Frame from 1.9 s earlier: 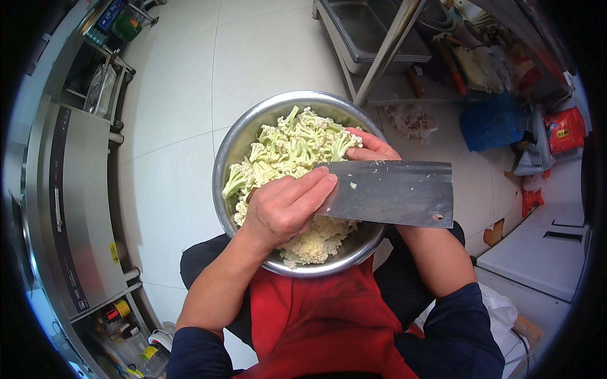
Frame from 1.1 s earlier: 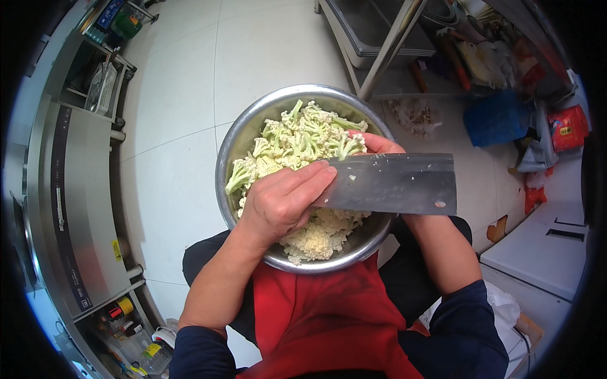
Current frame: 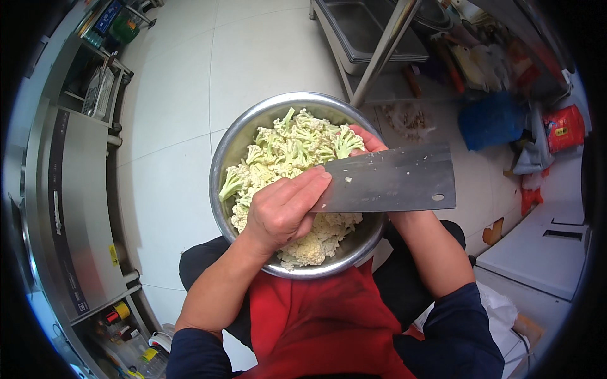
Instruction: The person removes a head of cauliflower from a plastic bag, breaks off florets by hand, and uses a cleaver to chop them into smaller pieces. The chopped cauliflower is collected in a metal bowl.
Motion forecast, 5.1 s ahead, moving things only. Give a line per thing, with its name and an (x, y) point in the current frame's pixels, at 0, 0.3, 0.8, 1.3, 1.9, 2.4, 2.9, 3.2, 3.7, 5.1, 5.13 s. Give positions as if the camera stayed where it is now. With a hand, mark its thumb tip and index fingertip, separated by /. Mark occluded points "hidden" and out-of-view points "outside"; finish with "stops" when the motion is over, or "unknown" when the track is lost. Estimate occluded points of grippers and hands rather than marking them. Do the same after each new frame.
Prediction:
steel cleaver with wooden handle: (375, 182) (378, 187) (370, 178) (370, 168) (337, 142) (294, 120) (288, 117) (296, 115) (308, 107) (314, 113) (315, 114)
small cauliflower branch: (347, 144) (345, 145) (350, 146) (344, 147) (343, 160) (348, 162) (341, 152) (325, 157) (320, 162) (312, 162) (312, 162)
left hand: (301, 200)/(324, 174) (301, 204)/(324, 178) (302, 200)/(321, 176) (304, 197)/(321, 173) (308, 186)/(312, 164) (292, 166)/(293, 165) (302, 163)/(297, 156) (322, 167)/(309, 155) (304, 164)/(300, 148) (313, 167)/(307, 151) (311, 167)/(306, 151)
right hand: (353, 151)/(347, 132) (349, 150)/(345, 131) (361, 145)/(348, 131) (368, 142)/(349, 132) (341, 162)/(331, 143) (351, 161)/(333, 143) (342, 154)/(342, 144) (329, 165)/(336, 157) (330, 162)/(331, 159) (321, 164)/(319, 161) (320, 165)/(319, 162)

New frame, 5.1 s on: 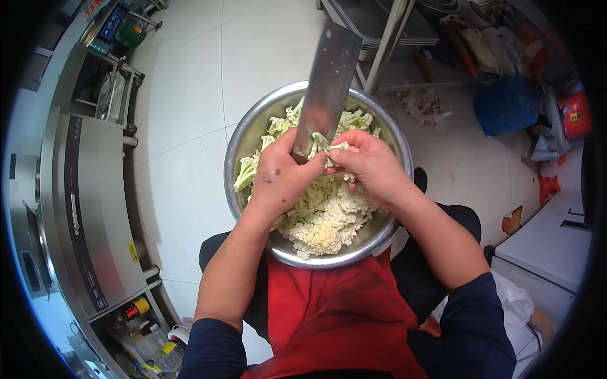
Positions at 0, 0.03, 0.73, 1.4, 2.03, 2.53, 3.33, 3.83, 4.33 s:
steel cleaver with wooden handle: (324, 99) (326, 100) (288, 91) (384, 159) (387, 166) (381, 164) (379, 145) (269, 101) (231, 110)
small cauliflower branch: (325, 149) (325, 149) (371, 152) (350, 128) (348, 132) (348, 133) (343, 138) (342, 138) hidden
left hand: (326, 154)/(320, 138) (324, 154)/(318, 138) (282, 128)/(277, 127) (314, 180)/(330, 159) (318, 184)/(334, 163) (318, 187)/(332, 165) (321, 180)/(336, 154) (268, 147)/(273, 144) (243, 145)/(249, 145)
right hand: (334, 151)/(332, 148) (334, 151)/(333, 149) (371, 122)/(351, 122) (366, 129)/(357, 119) (366, 135)/(356, 127) (359, 140)/(353, 125) (356, 136)/(346, 129) (356, 133)/(349, 117) (346, 166)/(342, 153)

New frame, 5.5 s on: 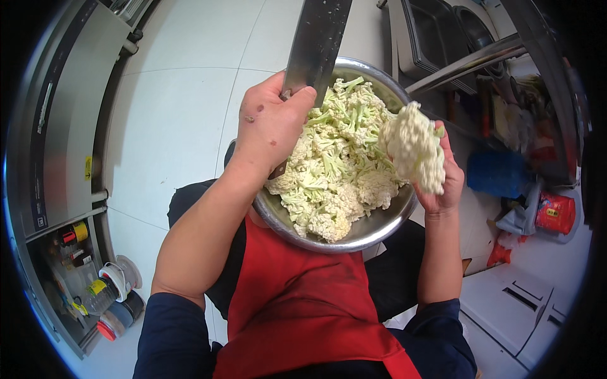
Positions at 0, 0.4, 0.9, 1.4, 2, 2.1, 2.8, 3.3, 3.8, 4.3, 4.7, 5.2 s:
steel cleaver with wooden handle: (313, 52) (340, 70) (348, 76) (356, 73) (353, 93) (348, 92) (352, 81) (357, 84) (358, 97) (356, 58) (385, 92) (365, 74)
large cauliflower branch: (414, 148) (408, 133) (379, 127) (387, 129) (376, 125) (376, 126) (371, 137) (374, 137) (394, 124) (397, 127) (390, 128) (379, 136)
left hand: (309, 91)/(309, 96) (340, 105)/(339, 102) (354, 119)/(353, 118) (344, 113)/(341, 112) (358, 139)/(355, 129) (352, 141)/(352, 127) (360, 122)/(353, 117) (371, 141)/(361, 121) (370, 148)/(355, 128) (347, 125)/(346, 106) (346, 137)/(350, 113) (361, 124)/(358, 111)
right hand: (441, 149)/(433, 119) (428, 139)/(408, 114) (395, 132)/(396, 101) (382, 148)/(400, 115) (374, 158)/(380, 132) (375, 155)/(382, 129) (395, 140)/(381, 112) (394, 138)/(377, 117) (410, 132)/(395, 112) (397, 162)/(404, 111) (396, 161)/(394, 117) (383, 160)/(384, 123)

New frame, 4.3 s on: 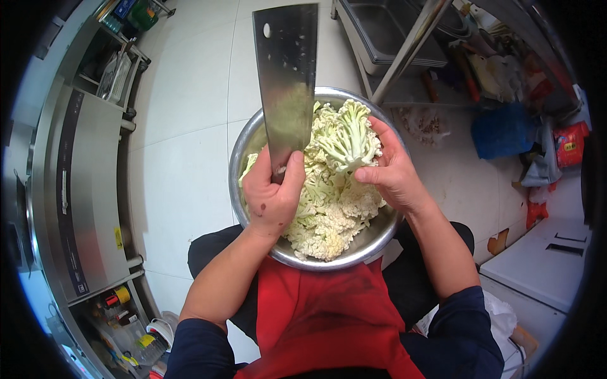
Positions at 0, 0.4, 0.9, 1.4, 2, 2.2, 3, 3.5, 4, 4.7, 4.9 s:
steel cleaver with wooden handle: (286, 95) (327, 111) (306, 102) (301, 107) (315, 107) (332, 109) (339, 110) (334, 142) (377, 187) stops
large cauliflower branch: (351, 137) (347, 141) (341, 152) (348, 148) (351, 143) (351, 145) (352, 145) (359, 147) (357, 148) (355, 151) (352, 150)
left hand: (300, 155)/(295, 138) (306, 165)/(303, 143) (316, 148)/(314, 137) (325, 152)/(318, 142) (309, 151)/(303, 123) (329, 171)/(332, 145) (335, 182)/(324, 169) (309, 169)/(309, 139) (316, 191)/(330, 173) stops
right hand: (355, 172)/(360, 118) (356, 170)/(354, 127) (344, 174)/(349, 136) (340, 178)/(360, 128) (364, 147)/(356, 126) (354, 152)/(353, 131) (341, 172)/(359, 130) (353, 158)/(355, 131) (369, 156)/(367, 133) (361, 162)/(363, 136) (365, 164)/(361, 140)

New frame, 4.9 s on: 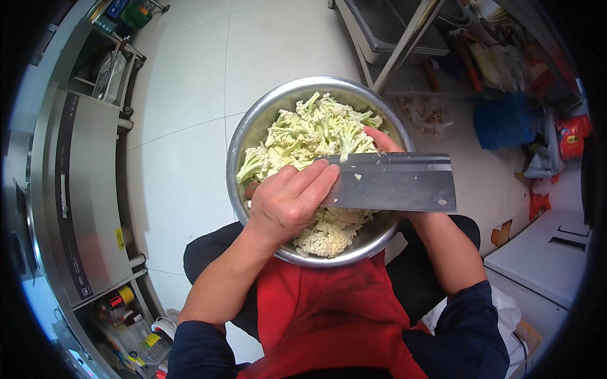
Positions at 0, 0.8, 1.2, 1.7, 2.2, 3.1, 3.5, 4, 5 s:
steel cleaver with wooden handle: (379, 182) (380, 163) (343, 123) (359, 128) (390, 189) (389, 168) (385, 169) (313, 91) (387, 192)
large cauliflower branch: (354, 142) (343, 148) (355, 174) (365, 159) (366, 140) (355, 142) (354, 142) (356, 163) (365, 144)
left hand: (320, 184)/(332, 168) (311, 180)/(328, 153) (313, 170)/(315, 155) (298, 162)/(313, 140) (312, 195)/(338, 169) (317, 187)/(336, 159) (313, 186)/(332, 156) (300, 155)/(301, 142) (311, 197)/(337, 174)
right hand: (368, 156)/(363, 131) (340, 187)/(352, 139) (349, 193)/(350, 148) (358, 170)/(363, 129) (367, 153)/(367, 123) (360, 164)/(359, 133) (355, 170)/(355, 140) (350, 183)/(354, 140) (360, 159)/(368, 124)

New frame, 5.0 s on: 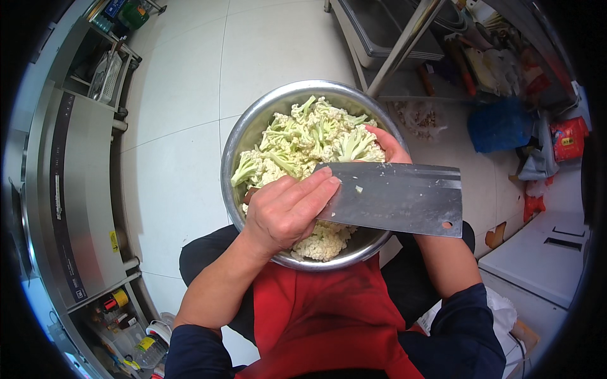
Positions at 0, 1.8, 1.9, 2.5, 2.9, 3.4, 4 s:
steel cleaver with wooden handle: (382, 196) (384, 187) (384, 186) (378, 155) (316, 109) (390, 185) (389, 173)
large cauliflower branch: (359, 148) (354, 146) (354, 146) (341, 151) (352, 155) (354, 146) (353, 141)
left hand: (306, 201)/(333, 178) (307, 203)/(331, 176) (307, 203)/(331, 176) (318, 188)/(327, 163) (303, 165)/(299, 153) (323, 201)/(334, 179) (312, 201)/(329, 175)
right hand: (355, 163)/(363, 128) (370, 150)/(362, 130) (369, 150)/(362, 130) (342, 176)/(357, 138) (361, 164)/(362, 127) (376, 148)/(370, 136) (381, 154)/(377, 139)

